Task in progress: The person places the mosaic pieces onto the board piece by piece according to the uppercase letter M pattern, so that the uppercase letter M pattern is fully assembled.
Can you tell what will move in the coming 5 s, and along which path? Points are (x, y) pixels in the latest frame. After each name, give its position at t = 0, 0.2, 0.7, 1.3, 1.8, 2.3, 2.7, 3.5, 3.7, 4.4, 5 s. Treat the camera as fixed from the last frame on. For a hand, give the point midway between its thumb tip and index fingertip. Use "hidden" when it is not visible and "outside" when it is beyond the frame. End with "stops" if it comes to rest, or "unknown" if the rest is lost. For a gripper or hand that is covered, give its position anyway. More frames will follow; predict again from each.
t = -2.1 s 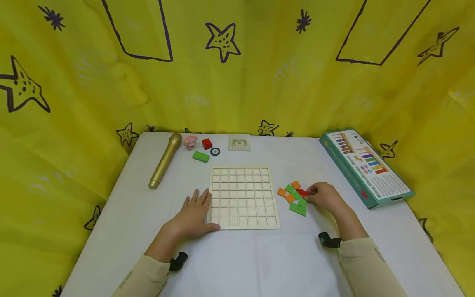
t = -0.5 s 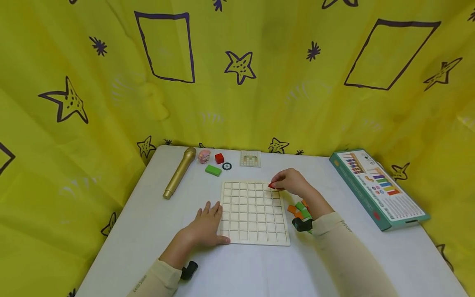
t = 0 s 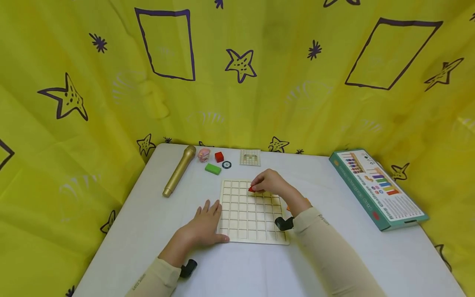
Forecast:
red quarter-circle mosaic piece: (252, 190) (245, 192) (237, 197) stops
right hand: (256, 188) (249, 191) (240, 195) (238, 198) (238, 199) (237, 199) (238, 197) (257, 189) (269, 188) (289, 195) (304, 207)

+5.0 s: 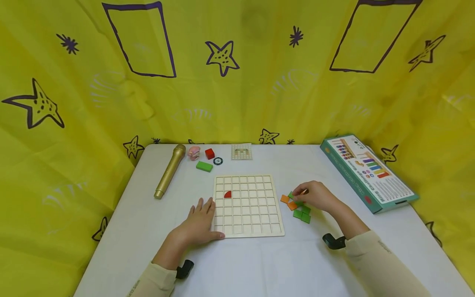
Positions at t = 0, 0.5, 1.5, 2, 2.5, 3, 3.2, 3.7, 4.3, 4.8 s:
green square mosaic piece: (306, 210) (306, 210) (304, 209) (304, 209) (304, 209) (301, 205) (297, 200) (284, 190) (268, 186) (256, 188)
right hand: (297, 198) (304, 207) (308, 211) (308, 212) (306, 211) (304, 206) (300, 199) (286, 190) (271, 185) (258, 187)

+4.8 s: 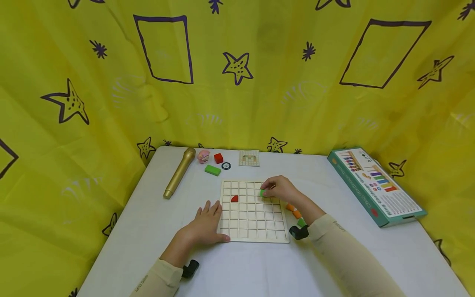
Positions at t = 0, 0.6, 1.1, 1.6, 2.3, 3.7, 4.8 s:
green square mosaic piece: (263, 193) (254, 196) (247, 198) stops
right hand: (266, 193) (257, 195) (249, 196) (246, 197) (246, 199) (253, 195) (277, 190)

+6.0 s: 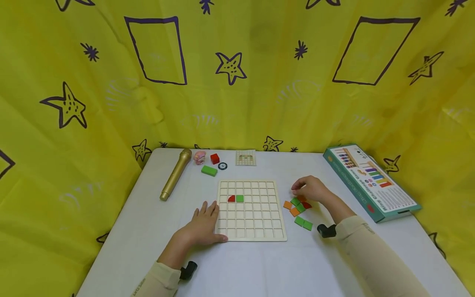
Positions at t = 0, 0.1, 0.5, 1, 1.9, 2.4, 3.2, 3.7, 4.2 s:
orange square mosaic piece: hidden hidden (301, 197) (301, 198) (300, 197) (294, 192) (273, 189) (263, 190) (256, 192)
right hand: (296, 192) (298, 193) (303, 197) (305, 199) (305, 197) (297, 192) (278, 187) (268, 188) (260, 190)

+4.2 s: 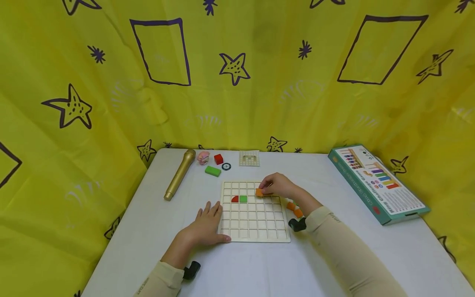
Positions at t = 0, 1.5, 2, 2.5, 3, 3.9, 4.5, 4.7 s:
orange square mosaic piece: (259, 192) (251, 199) stops
right hand: (264, 191) (255, 198) (255, 198) (255, 197) (261, 193) (277, 193) (290, 195) (293, 196)

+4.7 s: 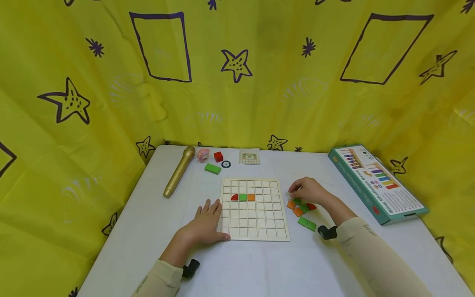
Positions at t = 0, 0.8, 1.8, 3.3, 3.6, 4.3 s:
green square mosaic piece: (297, 200) (296, 200) (296, 198) (279, 192) (274, 192) (263, 194)
right hand: (293, 195) (300, 201) (299, 198) (282, 190) (278, 190) (267, 192)

